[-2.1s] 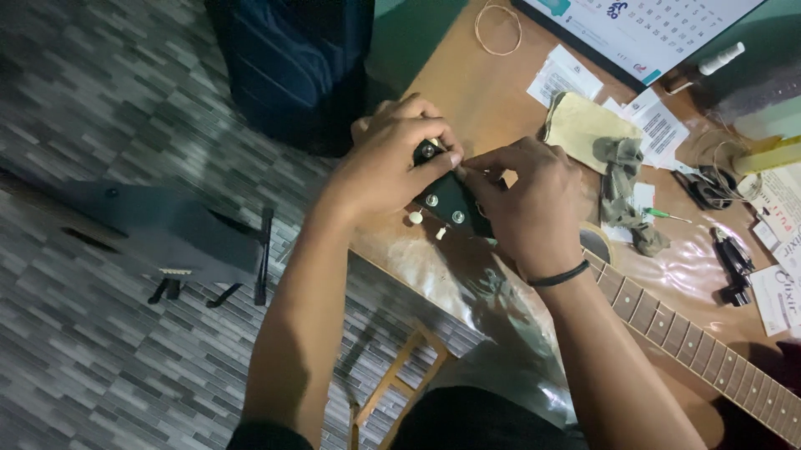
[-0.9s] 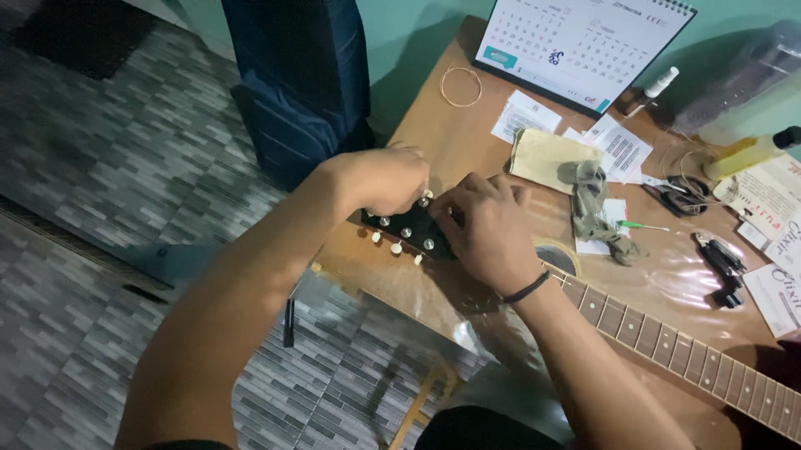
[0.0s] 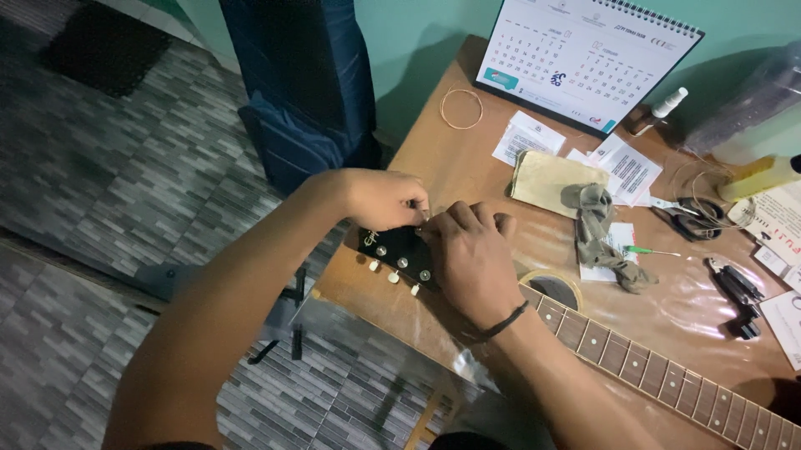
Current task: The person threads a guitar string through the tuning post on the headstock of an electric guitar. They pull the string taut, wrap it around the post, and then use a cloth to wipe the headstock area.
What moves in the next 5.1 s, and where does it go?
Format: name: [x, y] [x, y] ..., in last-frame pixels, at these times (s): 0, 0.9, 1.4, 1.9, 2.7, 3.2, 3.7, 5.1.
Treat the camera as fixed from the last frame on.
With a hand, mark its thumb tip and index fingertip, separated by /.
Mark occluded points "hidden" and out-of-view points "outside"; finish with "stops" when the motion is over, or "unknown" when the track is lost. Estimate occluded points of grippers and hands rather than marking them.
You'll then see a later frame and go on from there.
thin metal guitar string: [421, 225] [421, 229] [424, 231] [453, 255] [447, 258] [451, 260] [450, 274] [427, 252]
left hand: [417, 218]/[402, 234] [416, 229]/[414, 226] [417, 235]/[413, 230] [417, 230]/[417, 229] [431, 246]/[431, 241] [442, 272]/[445, 265] [427, 279]/[438, 263] [423, 248]/[420, 250]
right hand: [431, 236]/[433, 235] [427, 236]/[433, 236] [432, 242]/[435, 236] [478, 271]/[480, 262] [464, 265]/[473, 260] [463, 262]/[469, 260] [464, 291]/[455, 291] [431, 260]/[434, 257]

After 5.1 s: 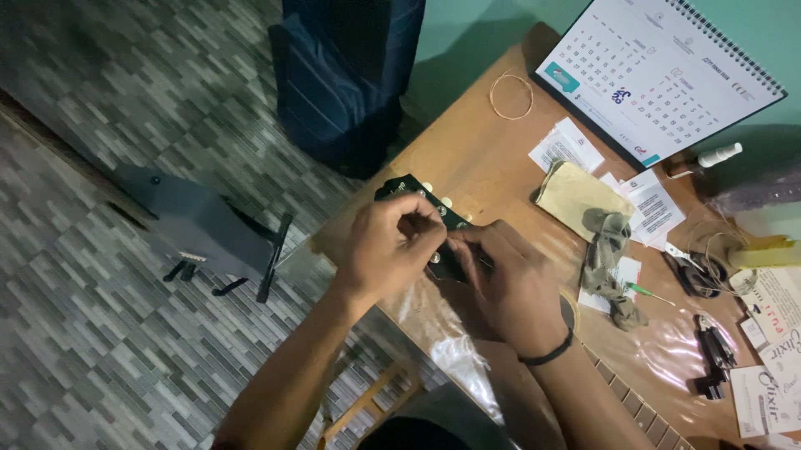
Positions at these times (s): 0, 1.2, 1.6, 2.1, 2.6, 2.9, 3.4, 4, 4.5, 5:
thin metal guitar string: [448, 234] [448, 216] [448, 218] [451, 215] [457, 215] [458, 214] [453, 217] stops
left hand: [445, 228]/[441, 229] [441, 219]/[441, 210] [441, 222]/[440, 214] [447, 215]/[438, 209] [451, 219]/[446, 213] [451, 213]/[445, 211] [443, 210]/[438, 208] [386, 184]/[403, 167] [391, 193]/[409, 175] [389, 195]/[409, 179]
right hand: [450, 243]/[454, 241] [454, 215]/[456, 216] [454, 219]/[455, 217] [457, 220]/[458, 221] [465, 217]/[465, 217] [465, 215]/[464, 217] [463, 221]/[461, 220] [455, 221]/[457, 223] [457, 229]/[459, 232] [461, 220]/[459, 220]

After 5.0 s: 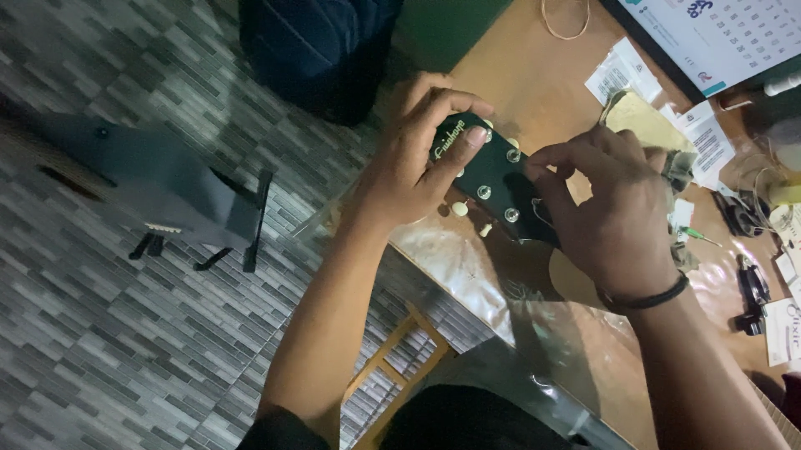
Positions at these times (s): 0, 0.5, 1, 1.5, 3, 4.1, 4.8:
left hand: [478, 137]/[487, 115] [500, 177]/[504, 169] [499, 174]/[520, 152] [494, 171]/[516, 158] [486, 165]/[508, 154] [487, 165]/[513, 155] [503, 153]/[514, 146]
right hand: [538, 168]/[537, 168] [528, 169]/[538, 168] [526, 175]/[529, 169] [533, 179]/[532, 176] [538, 172]/[531, 166] [521, 171]/[518, 162] [522, 164]/[520, 158]

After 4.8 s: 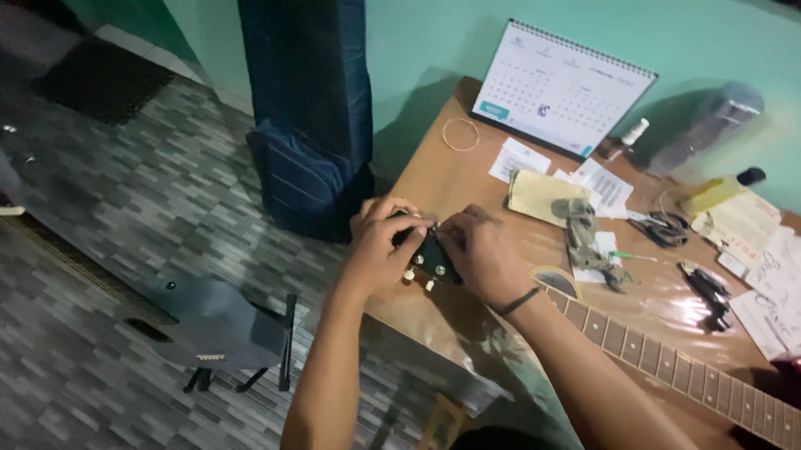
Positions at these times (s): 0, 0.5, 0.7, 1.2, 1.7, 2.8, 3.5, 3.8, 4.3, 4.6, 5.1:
thin metal guitar string: [436, 228] [439, 230] [439, 227] hidden hidden [476, 211] [471, 230] [472, 252] [480, 256] [482, 254] [460, 245]
left hand: [422, 232]/[430, 226] [436, 211]/[435, 217] [428, 216]/[408, 214] [420, 239]/[403, 228] [445, 237]/[430, 223] [429, 234]/[410, 220] [432, 234]/[411, 230] [431, 231]/[417, 230] [427, 231]/[416, 230] [417, 230]/[400, 227] [429, 230]/[421, 229]
right hand: [446, 237]/[444, 233] [444, 235]/[445, 234] [441, 236]/[444, 235] [436, 234]/[446, 236] [454, 233]/[463, 239] [485, 209]/[481, 210] [469, 232]/[469, 226] [479, 260]/[477, 253] [492, 264]/[489, 255] [495, 264]/[486, 255] [480, 257]/[471, 250]

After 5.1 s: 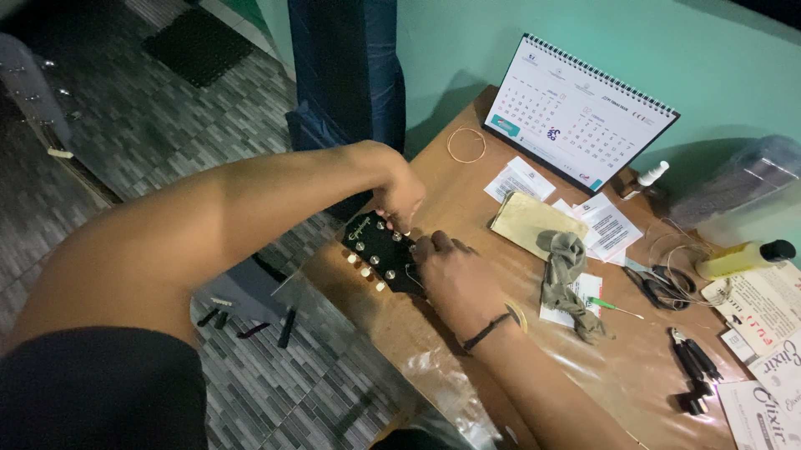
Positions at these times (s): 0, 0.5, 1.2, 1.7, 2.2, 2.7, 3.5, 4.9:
thin metal guitar string: [414, 251] [428, 273] [465, 309] [470, 311] [468, 310] [455, 291] [432, 272] [399, 301]
left hand: [400, 231]/[391, 228] [399, 234]/[388, 229] [400, 233]/[387, 230] [400, 233]/[387, 230] [399, 233]/[386, 230] [400, 232]/[387, 232] [402, 232]/[392, 228] [384, 295]/[392, 291]
right hand: [428, 267]/[427, 259] [437, 284]/[443, 279] [472, 332]/[473, 315] [480, 321]/[485, 320] [479, 325]/[479, 321] [456, 296]/[466, 296] [439, 276]/[446, 277] [396, 314]/[405, 312]

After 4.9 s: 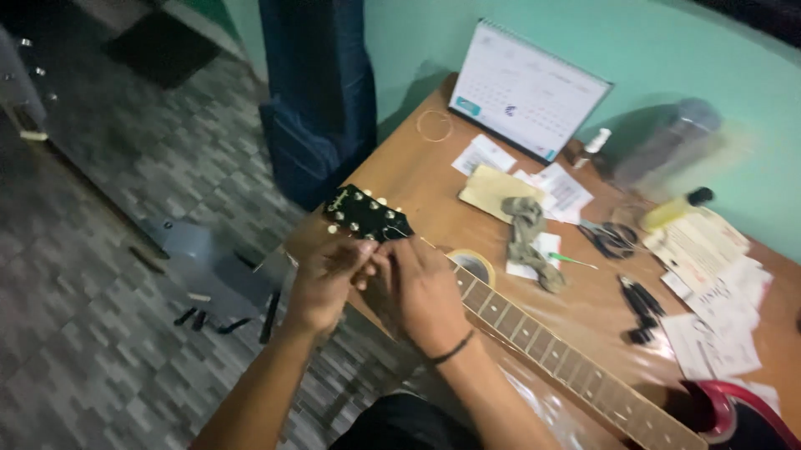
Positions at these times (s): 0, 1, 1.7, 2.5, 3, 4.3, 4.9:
thin metal guitar string: [377, 250] [378, 242] [404, 220] [381, 230] [378, 217] [358, 242] [409, 230]
left hand: [363, 248]/[371, 246] [370, 236]/[374, 237] [368, 222]/[366, 227] [375, 234]/[380, 239] [372, 217]/[376, 220] [350, 250]/[350, 252] [536, 258]/[542, 254]
right hand: [375, 257]/[383, 256] [382, 253]/[384, 252] [433, 219]/[431, 210] [392, 233]/[386, 225] [388, 228]/[377, 203] [359, 245]/[354, 242] [419, 247]/[413, 250]

